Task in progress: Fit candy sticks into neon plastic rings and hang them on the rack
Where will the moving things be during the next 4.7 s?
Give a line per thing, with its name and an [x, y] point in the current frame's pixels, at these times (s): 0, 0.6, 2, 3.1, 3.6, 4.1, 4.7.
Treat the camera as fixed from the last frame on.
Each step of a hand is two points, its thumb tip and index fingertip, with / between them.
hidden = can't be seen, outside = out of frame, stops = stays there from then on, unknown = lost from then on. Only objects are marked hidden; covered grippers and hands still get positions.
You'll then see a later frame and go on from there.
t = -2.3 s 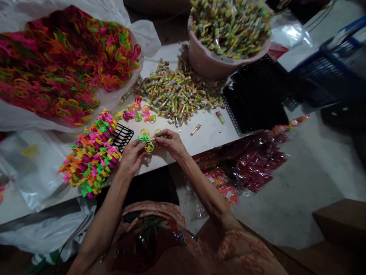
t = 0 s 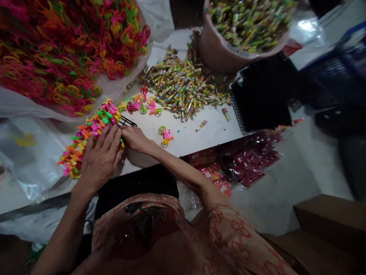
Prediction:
pink, yellow and green plastic ring toy: [166, 137] [163, 144] [154, 156] [157, 151] [160, 150] [160, 151] [155, 145]
wrapped candy stick: hidden hidden [167, 165] [162, 146] [164, 146] [163, 147] [158, 142]
left hand: [122, 150]/[122, 128] [163, 137]/[167, 133] [145, 147]/[148, 145] [154, 142]/[149, 142] [159, 147]/[152, 139] [160, 147]/[153, 140] [155, 145]/[150, 135]
right hand: [120, 139]/[117, 139] [175, 128]/[172, 125] [168, 164]/[166, 161] [163, 145]/[162, 143] [166, 146]/[165, 143] [166, 147]/[165, 144] [160, 140]/[157, 141]

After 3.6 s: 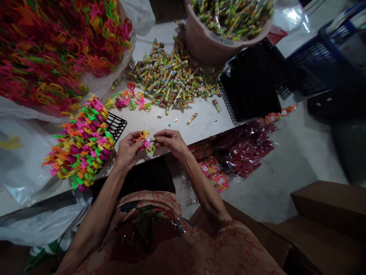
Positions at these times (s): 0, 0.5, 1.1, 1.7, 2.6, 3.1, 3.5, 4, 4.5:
pink, yellow and green plastic ring toy: [147, 143] [146, 144] [143, 139] [121, 126] hidden hidden hidden hidden hidden
pink plastic ring toy with candy stick: hidden hidden hidden hidden [127, 116] [130, 117] [130, 117] [124, 118] [116, 126]
left hand: [147, 141]/[141, 134] [148, 141]/[142, 135] [143, 138]/[138, 129] [89, 131]/[94, 116] [98, 139]/[104, 133] [97, 140]/[105, 121] [103, 142]/[110, 125] [106, 145]/[111, 130] [106, 146]/[110, 128]
right hand: [154, 139]/[155, 136] [153, 139]/[154, 137] [150, 134]/[147, 135] [120, 130]/[121, 131] [128, 128]/[125, 126] [115, 137]/[110, 141] [121, 135]/[113, 133] [137, 126]/[135, 125] [114, 133]/[115, 135]

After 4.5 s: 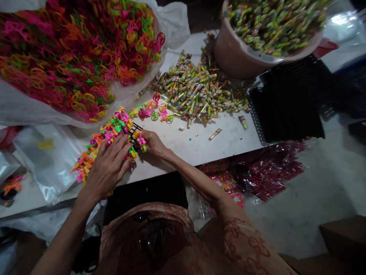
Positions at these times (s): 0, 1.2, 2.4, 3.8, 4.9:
pink toy with lime and yellow rings: [165, 115] [162, 144] [171, 154] [139, 139] hidden
orange wrapped candy stick: [215, 134] [214, 137] [181, 156] hidden hidden
left hand: [128, 159]/[135, 142] [169, 145]/[164, 145] [177, 155]/[173, 152] [133, 148]/[134, 130] [149, 158]/[157, 139]
right hand: [134, 144]/[136, 146] [219, 132]/[222, 133] [182, 152]/[179, 153] [137, 143]/[137, 144] [158, 119]/[157, 115]

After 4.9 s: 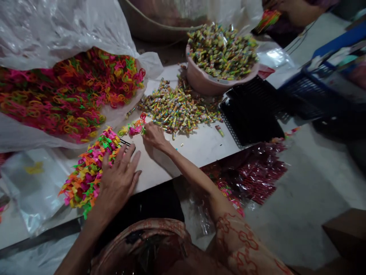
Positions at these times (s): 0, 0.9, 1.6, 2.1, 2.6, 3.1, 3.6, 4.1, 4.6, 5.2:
green and magenta plastic ring toy: [136, 130] [141, 138] [146, 143] [150, 151] [149, 150] [153, 155] [162, 153] [163, 157] [162, 156] [163, 160]
orange and red plastic ring toy: [142, 120] [154, 141] [152, 153] [162, 163] [157, 175] [154, 136] stops
wrapped candy stick: hidden [177, 124] [159, 150] [173, 148] [167, 160] [169, 152] [169, 154] [174, 158] [170, 158] hidden
left hand: [138, 169]/[143, 151] [151, 137]/[146, 137] [154, 143]/[150, 145] [158, 149]/[153, 150] [156, 144]/[150, 149] [157, 153]/[153, 151] [162, 156]/[159, 151] [167, 161]/[163, 156] [164, 159]/[161, 154] [166, 157]/[165, 156]
right hand: [146, 134]/[145, 131] [178, 126]/[176, 118] [164, 152]/[162, 153] [165, 158]/[162, 156] [163, 165]/[161, 165] [158, 153]/[158, 152] [157, 164]/[161, 154] [168, 158]/[171, 155] [169, 154]/[169, 155] [169, 150]/[172, 156]

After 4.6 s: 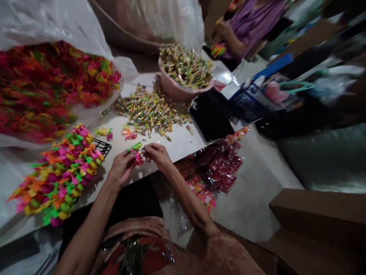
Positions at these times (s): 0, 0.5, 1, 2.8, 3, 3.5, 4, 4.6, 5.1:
green and magenta plastic ring toy: [137, 153] [138, 156] [139, 152] [105, 147] [102, 154] [103, 152] hidden hidden hidden
orange and red plastic ring toy: [129, 133] [129, 133] [129, 133] [129, 133] [129, 133] [129, 133] [127, 130] [128, 137] [135, 148]
wrapped candy stick: hidden hidden hidden hidden hidden hidden hidden [139, 134] [139, 147]
right hand: [142, 148]/[143, 150] [142, 145]/[146, 152] [142, 146]/[142, 149] [101, 150]/[104, 153] [103, 154]/[100, 155] [101, 152]/[99, 153] [124, 143]/[118, 140] [137, 132]/[138, 130] [140, 145]/[141, 143]

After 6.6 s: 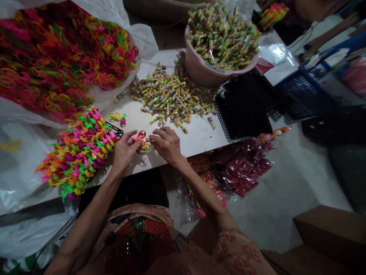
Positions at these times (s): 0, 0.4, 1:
orange and red plastic ring toy: [142, 142] [134, 135] [114, 134]
left hand: [146, 140]/[139, 132] [106, 133]/[109, 121] [110, 139]/[114, 125]
right hand: [150, 139]/[147, 139] [139, 137]/[136, 137] [117, 132]/[115, 135]

